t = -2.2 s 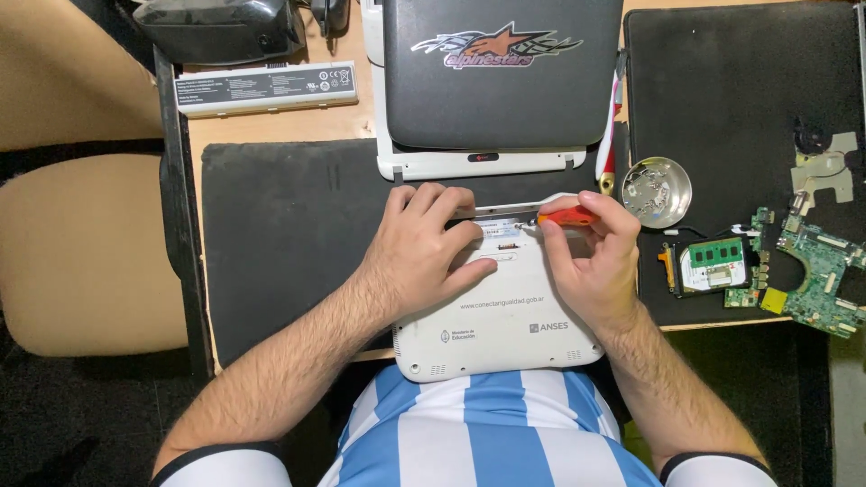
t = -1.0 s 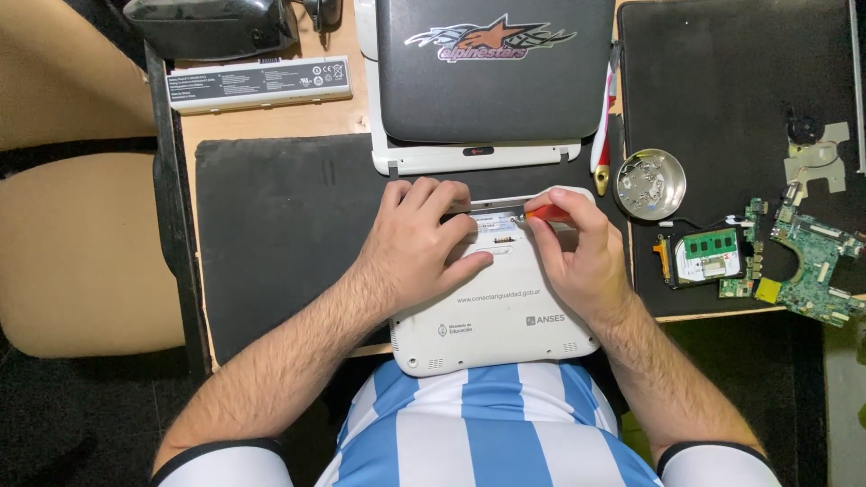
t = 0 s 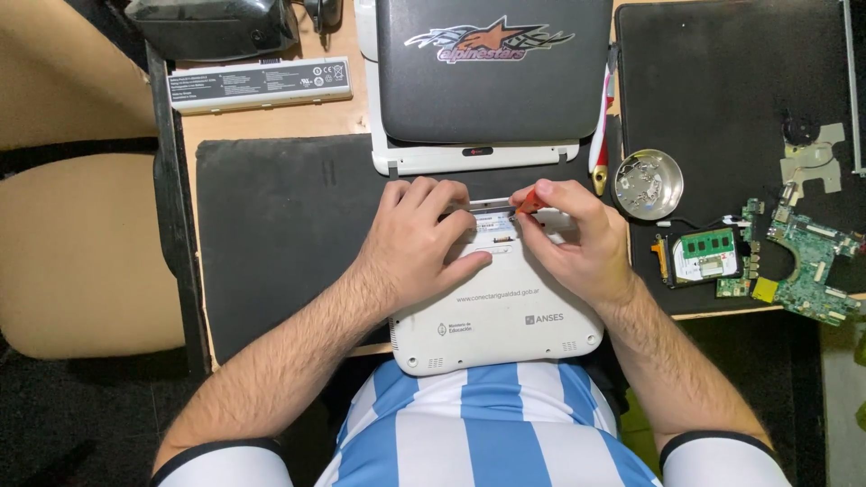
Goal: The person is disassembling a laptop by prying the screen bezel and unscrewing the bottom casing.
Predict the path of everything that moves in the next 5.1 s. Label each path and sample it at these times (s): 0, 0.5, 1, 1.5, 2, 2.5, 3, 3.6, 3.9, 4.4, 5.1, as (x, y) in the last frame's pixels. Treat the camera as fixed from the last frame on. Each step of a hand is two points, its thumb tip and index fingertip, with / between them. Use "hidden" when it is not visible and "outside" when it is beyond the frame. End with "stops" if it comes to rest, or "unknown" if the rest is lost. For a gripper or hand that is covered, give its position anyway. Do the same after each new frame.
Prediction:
left hand: (489, 254)/(464, 232) (489, 253)/(464, 232) (488, 253)/(463, 232) (488, 253)/(463, 232) (487, 251)/(462, 232) (487, 252)/(463, 232) (487, 251)/(464, 231) (487, 252)/(463, 232) (489, 252)/(473, 215) (488, 254)/(479, 202) (491, 253)/(472, 217)
right hand: (516, 211)/(533, 184) (524, 205)/(551, 191) (525, 214)/(534, 175) (518, 212)/(541, 188) (523, 210)/(552, 198) (519, 213)/(543, 201) (519, 214)/(546, 205) (522, 208)/(548, 196) (523, 210)/(553, 201) (522, 210)/(548, 196) (522, 211)/(546, 199)

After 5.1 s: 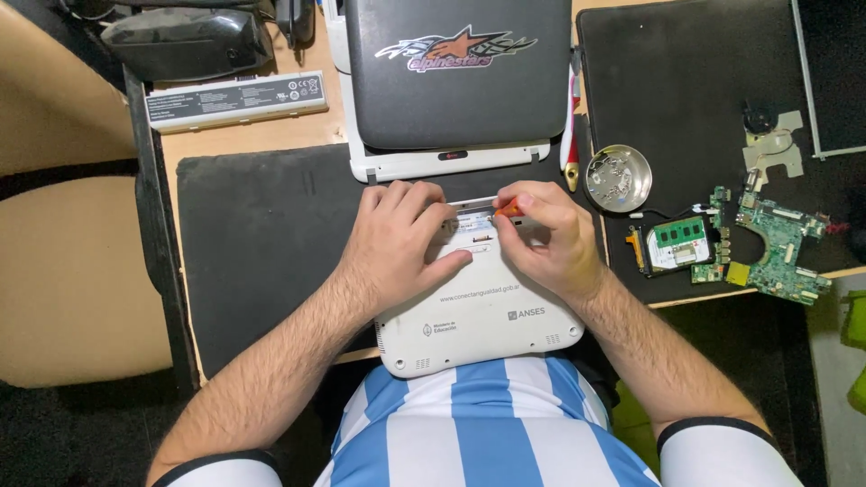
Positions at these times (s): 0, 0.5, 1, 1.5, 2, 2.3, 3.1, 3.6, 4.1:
red and orange screwdriver: (510, 208) (508, 217) (676, 172) (647, 163) (595, 162) (445, 166) (443, 168) (445, 174) (442, 178)
left hand: (469, 253)/(449, 218) (447, 261)/(442, 224) (455, 254)/(441, 226) (459, 248)/(445, 224) (422, 256)/(408, 223) (410, 232)/(402, 204) (401, 216)/(398, 213) stops
right hand: (495, 209)/(515, 197) (493, 220)/(501, 209) (659, 173)/(718, 155) (629, 167)/(674, 145) (581, 171)/(646, 121) (436, 181)/(459, 118) (436, 185)/(458, 126) (436, 190)/(463, 130) (432, 195)/(460, 139)

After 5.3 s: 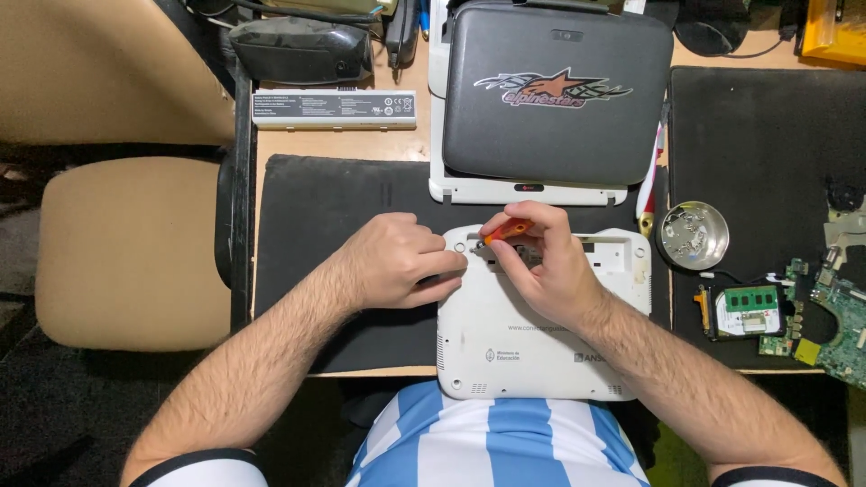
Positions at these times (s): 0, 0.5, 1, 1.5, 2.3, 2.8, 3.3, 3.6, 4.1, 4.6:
red and orange screwdriver: (505, 231) (492, 242) (480, 251) (476, 245) (482, 247) (482, 246) (485, 243) (645, 223) (710, 302) (749, 300)
left hand: (463, 278)/(451, 270) (464, 281)/(453, 268) (462, 280)/(454, 264) (463, 279)/(450, 246) (465, 281)/(449, 248) (464, 282)/(448, 249) (464, 281)/(447, 248) (466, 281)/(456, 249) (491, 298)/(501, 249) (541, 308)/(541, 251)
right hand: (497, 242)/(508, 206) (486, 249)/(485, 220) (480, 251)/(472, 241) (473, 251)/(474, 231) (480, 251)/(482, 238) (473, 251)/(476, 239) (476, 248)/(479, 230) (631, 221)/(686, 186) (712, 299)/(754, 278) (733, 298)/(811, 285)

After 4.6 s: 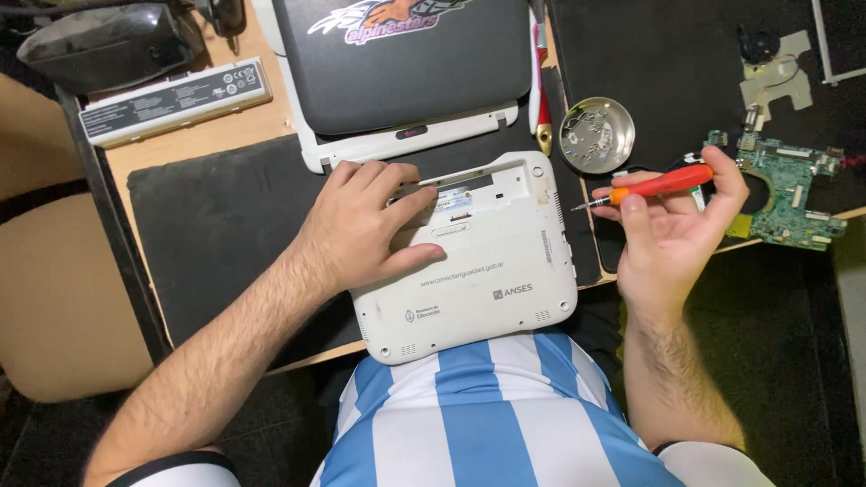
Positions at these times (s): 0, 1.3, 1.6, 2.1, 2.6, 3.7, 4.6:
red and orange screwdriver: (647, 188) (652, 122) (646, 122) (644, 120) (687, 116) (695, 115) (609, 120)
right hand: (631, 190)/(702, 155) (638, 132)/(689, 91) (631, 133)/(680, 94) (628, 132)/(675, 92) (665, 120)/(746, 83) (671, 114)/(684, 110) (589, 126)/(608, 110)

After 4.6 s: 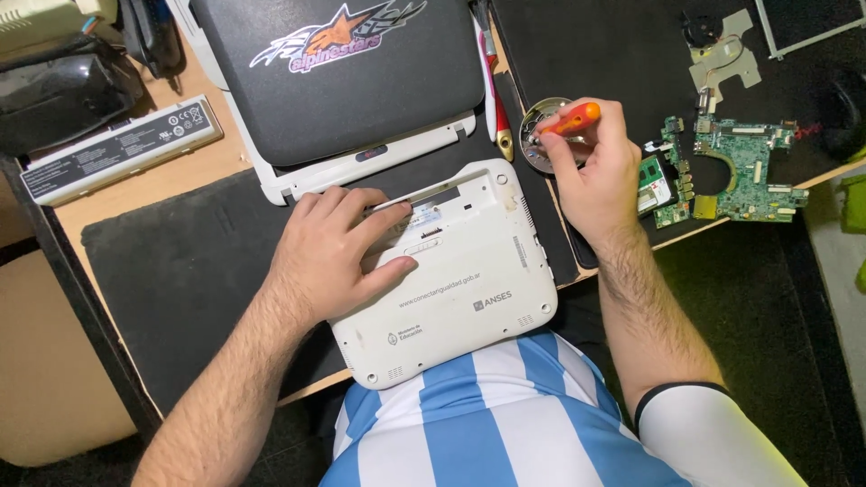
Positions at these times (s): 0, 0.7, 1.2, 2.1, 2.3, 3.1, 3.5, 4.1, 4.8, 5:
red and orange screwdriver: (568, 122) (541, 138) (448, 183) (445, 193) (446, 194) (452, 191) (442, 188) (435, 196) (418, 197) (401, 206)
white laptop with ANSES logo: (436, 275) (434, 275) (414, 284) (414, 283) (413, 283) (417, 281) (423, 279) (421, 278) (425, 279) (428, 278)
left hand: (410, 257)/(407, 209) (397, 228)/(387, 215) (395, 226)/(386, 223) (392, 228)/(384, 232) (394, 229)/(384, 231) (398, 227)/(384, 220) (409, 237)/(388, 226) (411, 239)/(394, 221) (418, 244)/(399, 215) (418, 243)/(400, 215)
right hand: (549, 129)/(565, 112) (516, 144)/(543, 118) (433, 193)/(455, 163) (430, 201)/(451, 171) (431, 203)/(451, 171) (435, 202)/(456, 171) (423, 197)/(441, 171) (420, 203)/(428, 180) (408, 202)/(414, 176) (402, 206)/(386, 194)

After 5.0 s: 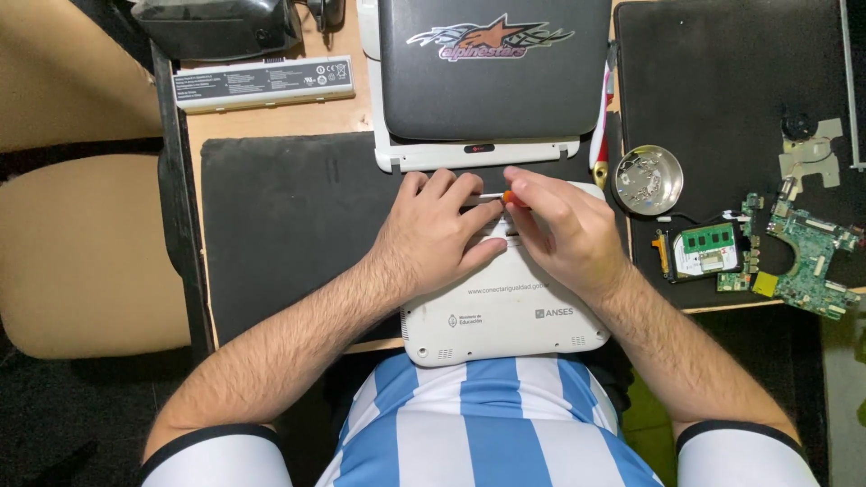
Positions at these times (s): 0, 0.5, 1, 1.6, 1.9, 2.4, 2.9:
right hand: (509, 200)/(511, 183) (505, 199)/(516, 183) (504, 200)/(526, 187) (507, 199)/(508, 189) (508, 197)/(520, 189) (508, 198)/(535, 185) (509, 197)/(529, 190)

